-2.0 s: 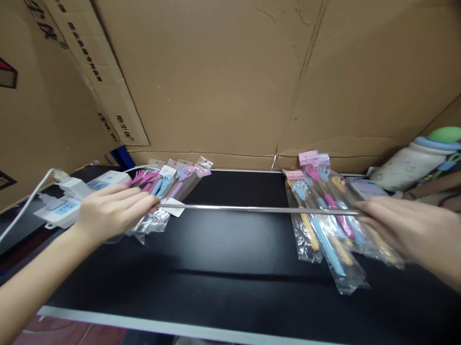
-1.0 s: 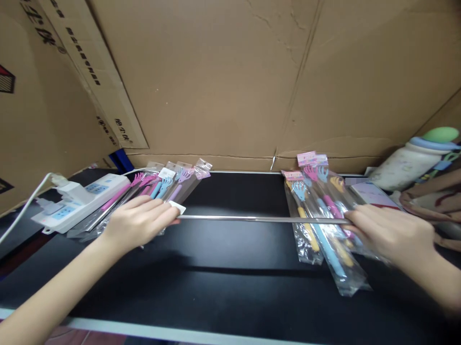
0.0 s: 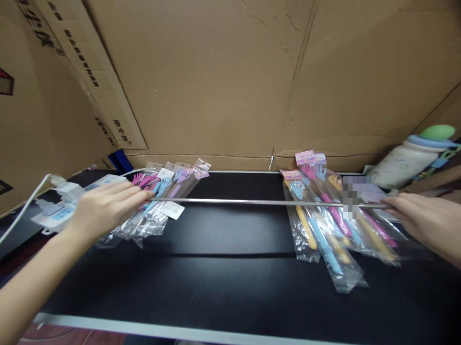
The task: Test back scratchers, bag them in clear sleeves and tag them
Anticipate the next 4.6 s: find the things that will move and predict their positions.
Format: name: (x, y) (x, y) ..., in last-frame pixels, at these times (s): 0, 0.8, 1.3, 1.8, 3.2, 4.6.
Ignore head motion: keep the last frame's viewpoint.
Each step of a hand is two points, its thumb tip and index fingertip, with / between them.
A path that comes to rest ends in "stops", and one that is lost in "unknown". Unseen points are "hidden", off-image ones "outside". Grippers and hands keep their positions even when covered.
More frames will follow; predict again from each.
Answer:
purple telescopic back scratcher: (261, 202) (259, 229) (265, 203) (262, 203) (258, 209) (254, 181)
left hand: (151, 197)/(153, 196) (234, 223)/(222, 227) (167, 196)/(156, 201) (134, 191)/(128, 196) (225, 203)/(215, 209) (109, 174)/(116, 172)

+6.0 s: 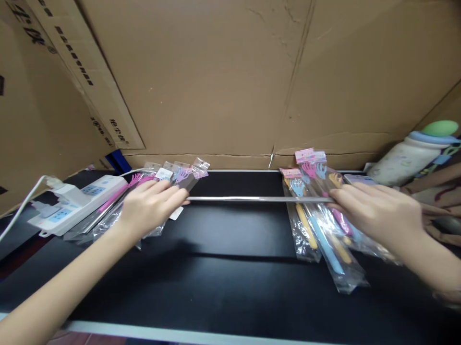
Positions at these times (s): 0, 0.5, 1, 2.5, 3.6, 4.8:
purple telescopic back scratcher: (261, 199) (260, 198) (262, 194) (263, 218) (260, 219) (247, 226)
left hand: (193, 198)/(178, 203) (136, 181)/(127, 192) (137, 187)/(138, 185) (223, 208)/(218, 207) (227, 226)/(239, 222) (234, 239)/(245, 230)

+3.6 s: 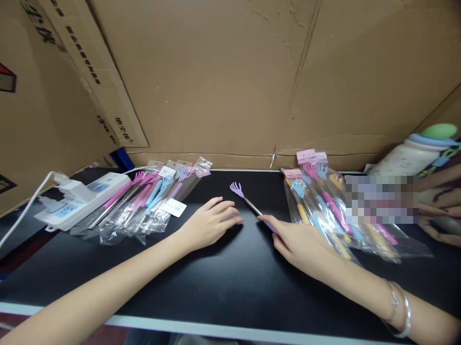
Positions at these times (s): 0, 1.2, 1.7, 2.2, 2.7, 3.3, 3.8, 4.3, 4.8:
purple telescopic back scratcher: (262, 218) (250, 224) stops
left hand: (231, 224)/(242, 220) (237, 236)/(248, 227) stops
right hand: (277, 231)/(261, 218) (252, 237)/(252, 236) (251, 238)/(249, 237) stops

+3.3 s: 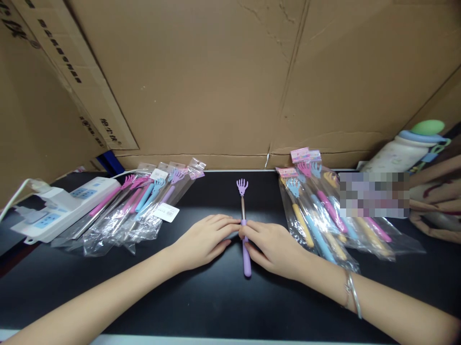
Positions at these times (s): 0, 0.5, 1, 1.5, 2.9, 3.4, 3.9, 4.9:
clear plastic sleeve: (171, 195) (171, 195) (171, 195) (171, 195) (171, 195) (169, 193) (164, 179) (210, 228)
left hand: (230, 241)/(244, 231) (231, 240)/(244, 230) (230, 241)/(243, 231) (230, 241)/(243, 231) (179, 191)/(171, 188) (174, 190)/(163, 186) (172, 173)/(169, 172) (218, 219)/(220, 215)

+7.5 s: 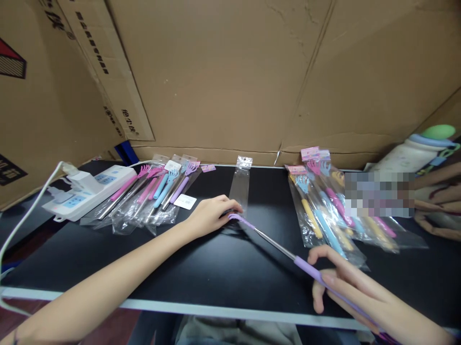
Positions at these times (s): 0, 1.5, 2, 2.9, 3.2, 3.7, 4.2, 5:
purple telescopic back scratcher: hidden (281, 261) (280, 265) (278, 263) (280, 260) (277, 257) (281, 252) (276, 252)
clear plastic sleeve: (238, 195) (232, 191) (236, 191) (228, 192) (230, 190) (226, 195) (227, 189) (226, 189)
left hand: (229, 214)/(240, 212) (230, 212)/(237, 214) (226, 208)/(235, 211) (228, 210)/(236, 209) (231, 209)/(231, 209) (229, 207)/(228, 209) (229, 208)/(230, 209) (229, 207)/(231, 207)

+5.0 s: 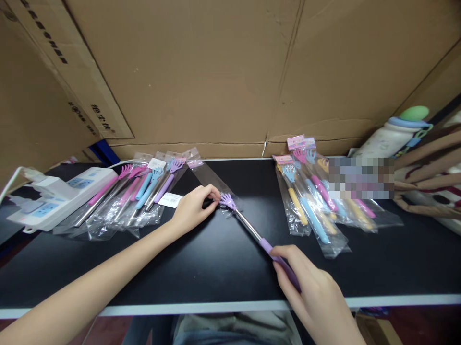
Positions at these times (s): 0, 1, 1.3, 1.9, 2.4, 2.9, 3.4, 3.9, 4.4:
purple telescopic back scratcher: (261, 241) (276, 232) (279, 231) (263, 224) (248, 215) (243, 218) (235, 216) (221, 204) (221, 204)
clear plastic sleeve: (212, 183) (209, 187) (211, 191) (220, 204) (216, 203) stops
left hand: (215, 201)/(218, 201) (228, 207)/(235, 192) (231, 210)/(238, 196) (246, 227)/(255, 212) (240, 222)/(253, 206) (239, 220)/(248, 211) (242, 234)/(250, 217) (245, 251)/(253, 223) (240, 232)/(251, 224)
right hand: (282, 263)/(271, 258) (297, 250)/(289, 245) (302, 249)/(295, 244) (283, 236)/(276, 234) (266, 227)/(259, 224) (278, 257)/(258, 252) (265, 251)/(252, 238) (243, 241)/(245, 217) (250, 235)/(240, 208)

